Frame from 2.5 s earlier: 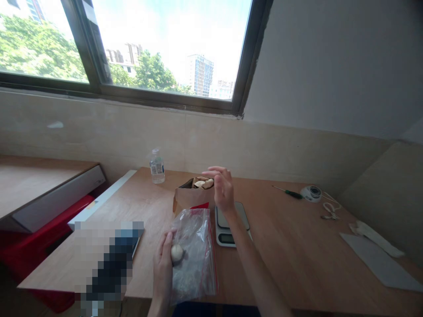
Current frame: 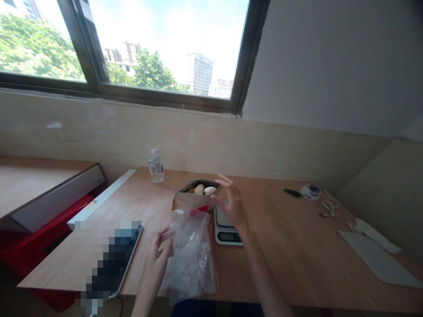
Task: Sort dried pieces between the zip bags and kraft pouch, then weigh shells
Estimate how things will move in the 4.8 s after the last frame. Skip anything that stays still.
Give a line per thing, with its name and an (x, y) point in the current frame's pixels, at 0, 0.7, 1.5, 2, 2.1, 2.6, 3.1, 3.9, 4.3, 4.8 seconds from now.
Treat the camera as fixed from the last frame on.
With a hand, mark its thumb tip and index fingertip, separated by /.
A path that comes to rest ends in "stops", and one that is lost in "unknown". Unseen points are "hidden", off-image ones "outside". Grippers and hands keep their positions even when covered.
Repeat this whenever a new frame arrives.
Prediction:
clear zip bag: (187, 251) (187, 257) (178, 251) stops
left hand: (174, 237)/(170, 229) (199, 260)/(196, 240) (196, 257)/(192, 235) (187, 259)/(184, 239) (186, 259)/(183, 239) (134, 242)/(106, 241) (133, 242)/(108, 247) (175, 234)/(166, 220) (197, 247)/(198, 231) (210, 218)/(217, 210)
right hand: (212, 196)/(215, 181) (212, 212)/(207, 204) (233, 221)/(229, 214) (258, 237)/(252, 235) (258, 236)/(252, 235) (257, 235)/(251, 234) (256, 236)/(250, 235) (256, 236)/(250, 234) (250, 234)/(249, 225) (251, 234)/(252, 225)

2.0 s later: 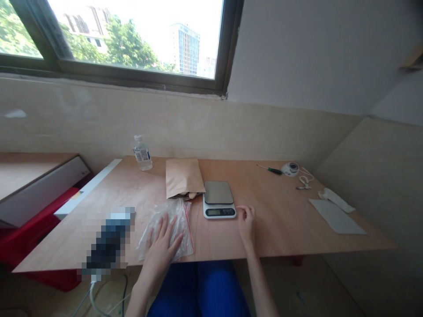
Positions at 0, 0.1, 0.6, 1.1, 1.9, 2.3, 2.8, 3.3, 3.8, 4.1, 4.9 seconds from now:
left hand: (179, 234)/(175, 218) (179, 234)/(175, 218) (125, 224)/(97, 226) (126, 225)/(101, 232) (165, 213)/(155, 203) (188, 223)/(189, 210) (198, 197)/(205, 190) (190, 198)/(195, 194) (188, 220)/(186, 206) (188, 220)/(186, 206) (186, 203)/(178, 198)
right hand: (242, 210)/(237, 209) (241, 209)/(237, 208) (241, 208)/(236, 208) (240, 209)/(235, 209) (240, 209)/(235, 208) (235, 208)/(234, 201) (236, 208)/(237, 200) (236, 208)/(237, 202) (238, 208)/(237, 204) (239, 208)/(237, 205) (243, 210)/(239, 208)

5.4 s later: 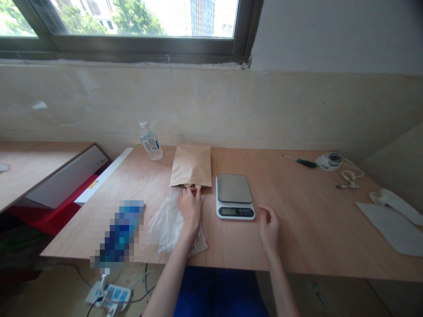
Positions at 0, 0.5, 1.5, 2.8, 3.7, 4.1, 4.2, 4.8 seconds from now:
split round pale shell: (192, 189) (203, 195) (251, 199) stops
pale dried shell pieces: hidden hidden hidden hidden (217, 199) (226, 189) stops
left hand: (198, 189)/(197, 192) (203, 198)/(202, 201) (196, 211)/(196, 206) (197, 186)/(184, 186) (223, 204)/(211, 196) (231, 196)/(222, 182) (228, 196)/(219, 180) (194, 188)/(185, 185)

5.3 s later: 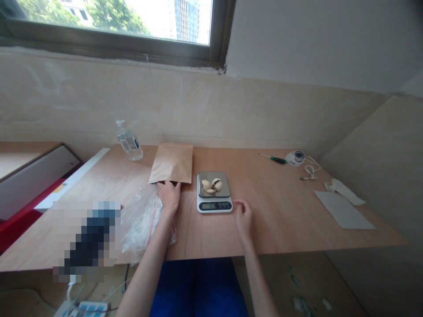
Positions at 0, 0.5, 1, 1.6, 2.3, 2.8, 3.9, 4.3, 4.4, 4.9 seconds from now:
tan dried shell pieces: hidden hidden hidden hidden hidden (177, 182) (201, 176) (208, 175) stops
left hand: (178, 182)/(170, 183) (177, 179)/(168, 177) (177, 179)/(166, 175) (176, 175)/(166, 173) (178, 183)/(175, 182) (178, 185)/(177, 185) (203, 179)/(201, 179) (208, 174)/(208, 172) (208, 174)/(208, 173) (177, 185)/(180, 184)

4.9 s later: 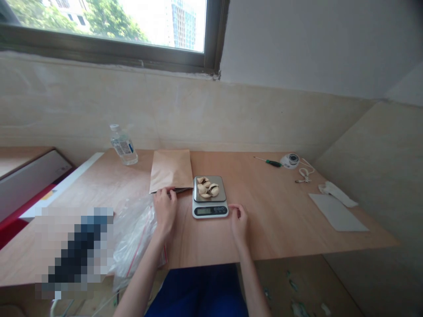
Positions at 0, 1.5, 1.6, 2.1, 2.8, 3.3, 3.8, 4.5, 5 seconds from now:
left hand: (172, 191)/(175, 189) (147, 219)/(148, 218) (150, 218)/(150, 217) (167, 197)/(168, 195) (171, 191)/(171, 190) (173, 185)/(172, 187) (173, 183)/(170, 183) (174, 182)/(171, 182) (174, 179)/(169, 178)

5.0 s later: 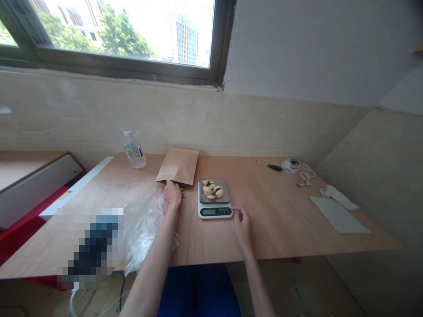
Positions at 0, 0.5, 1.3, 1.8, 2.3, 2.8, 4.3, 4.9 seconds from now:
clear zip bag: (144, 231) (144, 231) (144, 231) (144, 231) (144, 231) (144, 231) (143, 220) (152, 213)
dark brown dried piece: hidden hidden hidden hidden hidden (186, 192) (223, 194) (223, 194)
right hand: (236, 211)/(232, 210) (236, 210)/(231, 210) (236, 211)/(231, 211) (236, 210)/(231, 210) (236, 210)/(232, 210) (236, 211)/(232, 209) (246, 219)/(242, 218) (217, 223)/(212, 219)

